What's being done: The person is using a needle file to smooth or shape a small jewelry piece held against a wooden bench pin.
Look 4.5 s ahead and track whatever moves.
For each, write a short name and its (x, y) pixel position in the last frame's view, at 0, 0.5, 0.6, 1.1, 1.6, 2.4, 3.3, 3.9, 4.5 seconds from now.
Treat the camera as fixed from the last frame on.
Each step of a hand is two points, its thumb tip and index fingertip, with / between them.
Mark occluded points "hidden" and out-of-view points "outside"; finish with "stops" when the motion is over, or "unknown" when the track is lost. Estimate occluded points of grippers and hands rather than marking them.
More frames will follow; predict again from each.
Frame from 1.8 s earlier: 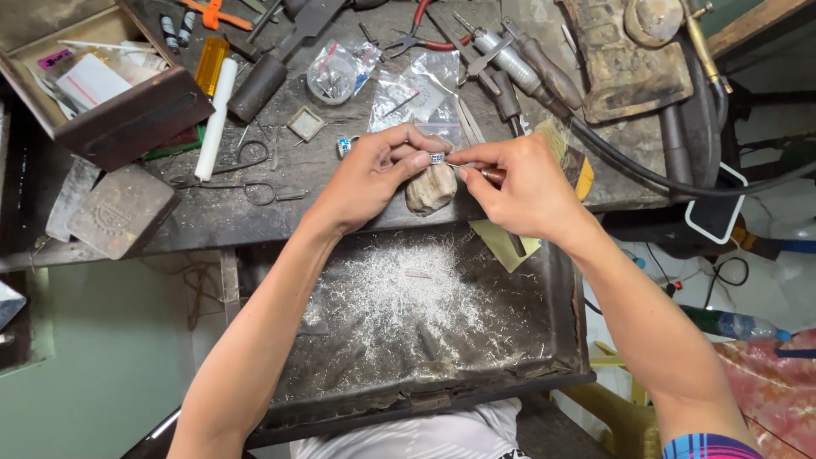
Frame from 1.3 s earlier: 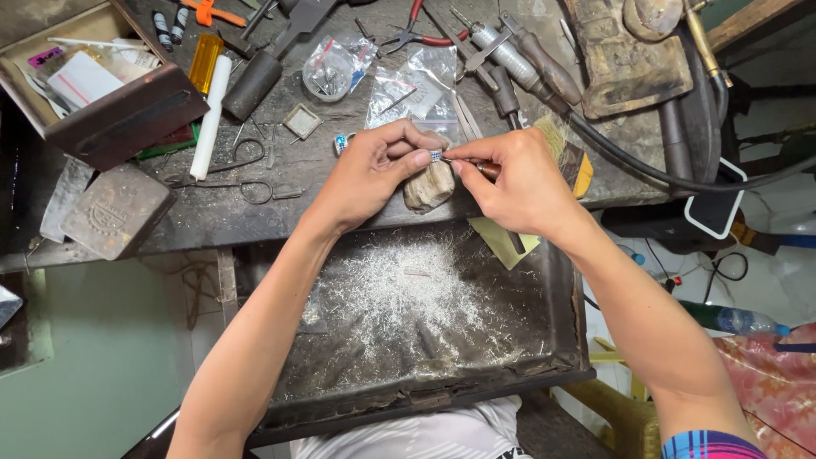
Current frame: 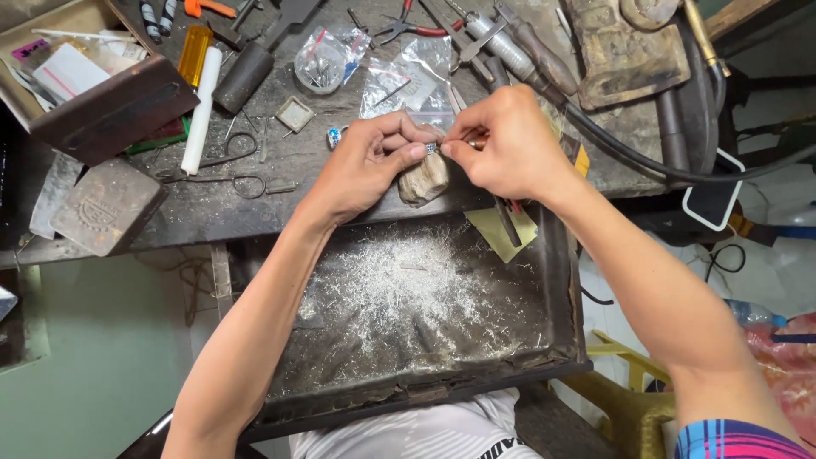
left hand: (425, 151)/(425, 154) (426, 148)/(431, 147) stops
right hand: (443, 145)/(446, 155) (450, 161)/(457, 177) (446, 147)/(456, 159) (453, 154)/(441, 150) (455, 150)/(442, 143) (452, 143)/(440, 141) (451, 143)/(448, 154) (451, 145)/(463, 157) (451, 144)/(455, 155)

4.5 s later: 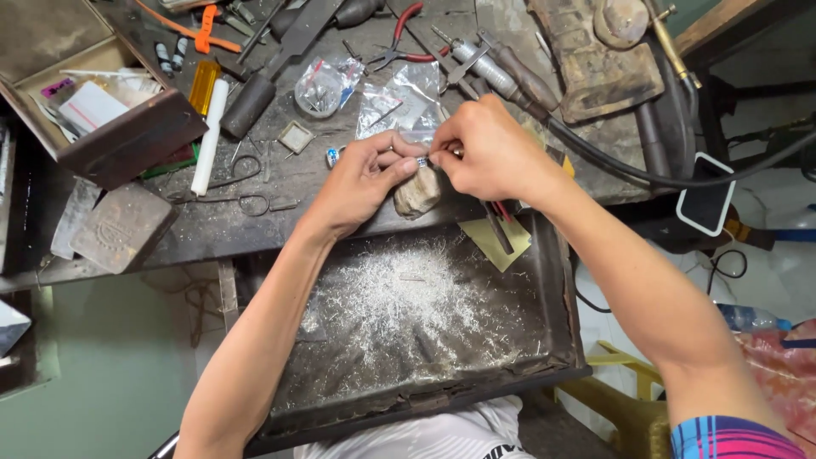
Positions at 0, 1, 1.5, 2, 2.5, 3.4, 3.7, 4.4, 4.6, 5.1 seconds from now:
small wooden-handled needle file: (455, 150) (463, 159) (458, 158) (464, 152) (458, 150) (453, 143) (463, 156) (463, 169) stops

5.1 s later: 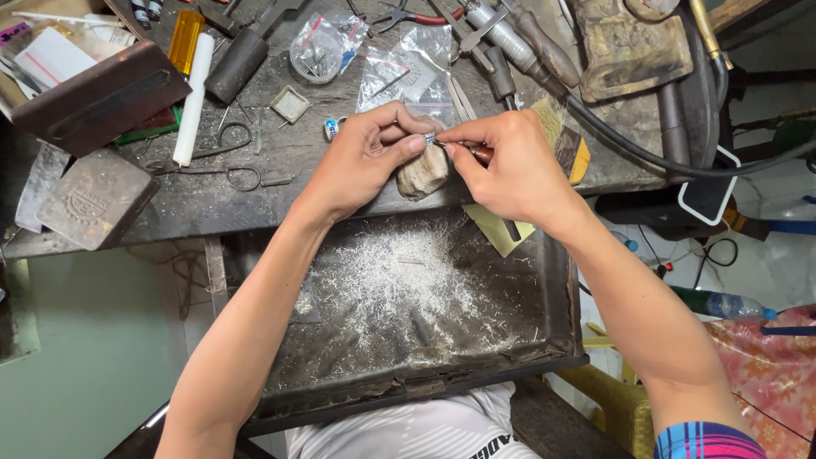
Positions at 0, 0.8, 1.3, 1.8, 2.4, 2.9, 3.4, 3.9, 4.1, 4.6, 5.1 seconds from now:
small wooden-handled needle file: (474, 149) (460, 130) (469, 129) (464, 132) (471, 137) (473, 137) (473, 138) (470, 128) (465, 130) (462, 132) (471, 146)
left hand: (426, 138)/(428, 131) (425, 146)/(419, 148) (425, 146)/(419, 147) (426, 144)/(418, 147) (423, 138)/(425, 132) (423, 139)/(426, 131) (426, 138)/(428, 131) (426, 145)/(418, 146) (427, 147)/(422, 146) (427, 142)/(422, 145) (419, 140)/(427, 140)
right hand: (457, 149)/(438, 142) (448, 135)/(447, 151) (442, 137)/(438, 144) (446, 132)/(443, 145) (459, 148)/(440, 139) (455, 143)/(438, 135) (456, 141)/(439, 138) (441, 133)/(439, 137) (455, 133)/(453, 151) (456, 128)/(452, 150) (449, 145)/(436, 143)

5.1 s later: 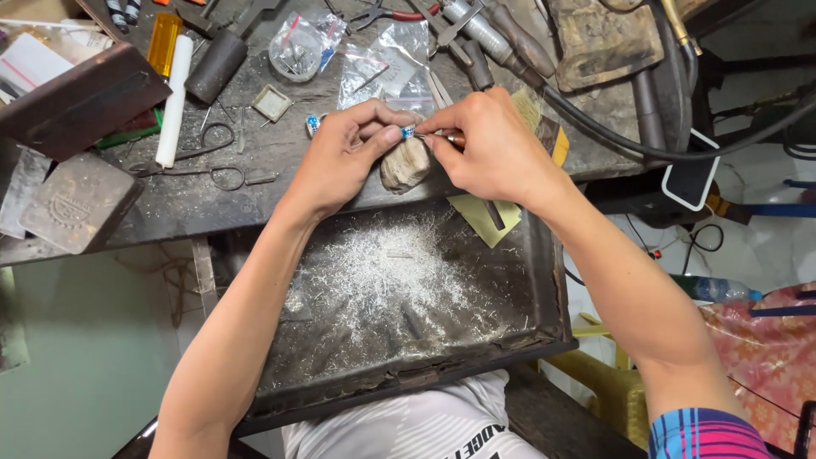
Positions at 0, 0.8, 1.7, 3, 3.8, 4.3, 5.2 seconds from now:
small wooden-handled needle file: (451, 136) (450, 136) (453, 133) (441, 118) (452, 129) (450, 127) (435, 117)
right hand: (429, 137)/(418, 136) (425, 136)/(416, 132) (425, 135)/(417, 134) (432, 125)/(431, 137) (424, 129)/(418, 128) (423, 129)/(418, 131) (438, 122)/(456, 134)

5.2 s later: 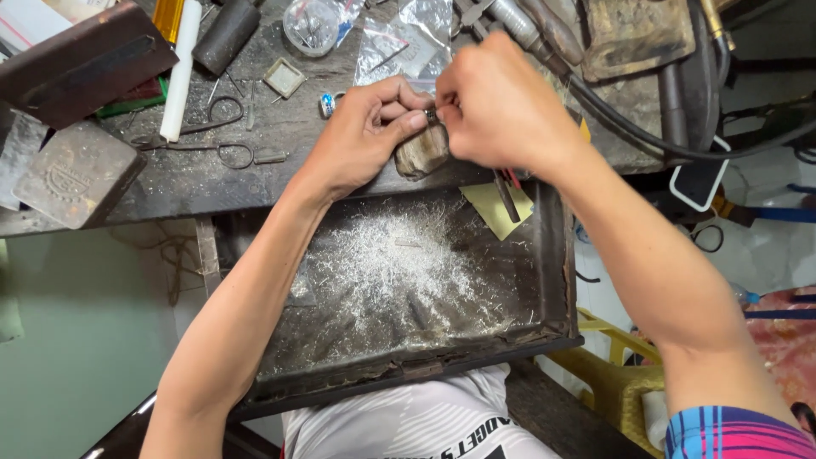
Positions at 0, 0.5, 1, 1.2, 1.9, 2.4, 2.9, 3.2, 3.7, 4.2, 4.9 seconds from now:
silver ring with blue stone: (431, 115) (431, 115) (430, 114) (431, 115) (430, 114) (430, 114) (430, 115) (432, 116) (431, 115) (430, 112) (416, 98)
small wooden-handled needle file: (456, 102) (469, 99) (472, 108) (476, 117) (475, 119) (474, 118) (470, 110) (468, 103) (468, 107) (467, 110) (475, 117)
left hand: (427, 122)/(421, 125) (429, 121)/(425, 121) (426, 118)/(426, 118) (427, 118)/(426, 119) (427, 118)/(424, 119) (426, 118)/(423, 119) (428, 122)/(424, 121) (429, 123)/(426, 123) (427, 122)/(423, 123) (424, 119)/(427, 117) (427, 114)/(433, 80)
right hand: (460, 108)/(477, 121) (446, 108)/(452, 118) (445, 111)/(443, 120) (449, 116)/(439, 116) (446, 117)/(437, 118) (446, 117)/(436, 118) (446, 113)/(449, 124) (448, 111)/(448, 117) (462, 111)/(489, 133) (444, 112)/(452, 130) (452, 114)/(432, 103)

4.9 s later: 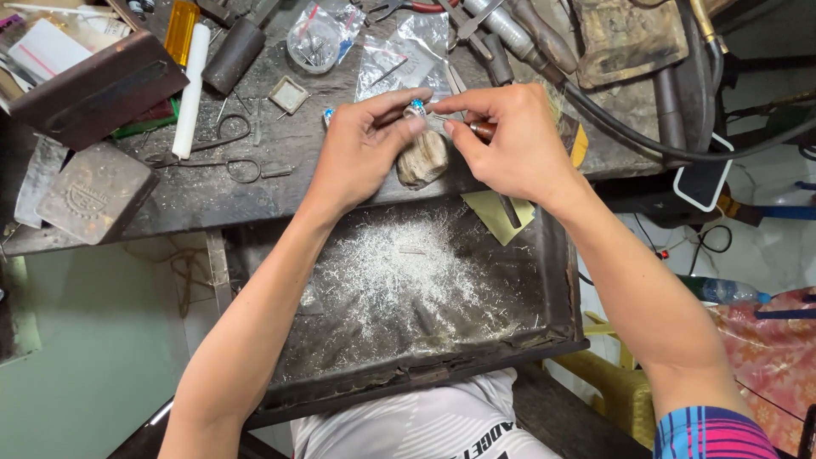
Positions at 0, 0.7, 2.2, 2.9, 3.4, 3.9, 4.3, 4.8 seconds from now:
silver ring with blue stone: (416, 110) (433, 125) stops
left hand: (427, 124)/(431, 91) (426, 133)/(431, 123) (422, 136)/(414, 140) (421, 135)/(413, 138) (424, 134)/(409, 138) (424, 134)/(409, 135) (424, 135)/(410, 137) (425, 136)/(415, 139)
right hand: (451, 124)/(432, 114) (451, 136)/(442, 135) (456, 130)/(462, 154) (452, 132)/(445, 143) (459, 128)/(450, 142) (451, 127)/(442, 131) (448, 127)/(448, 139) (451, 119)/(452, 130)

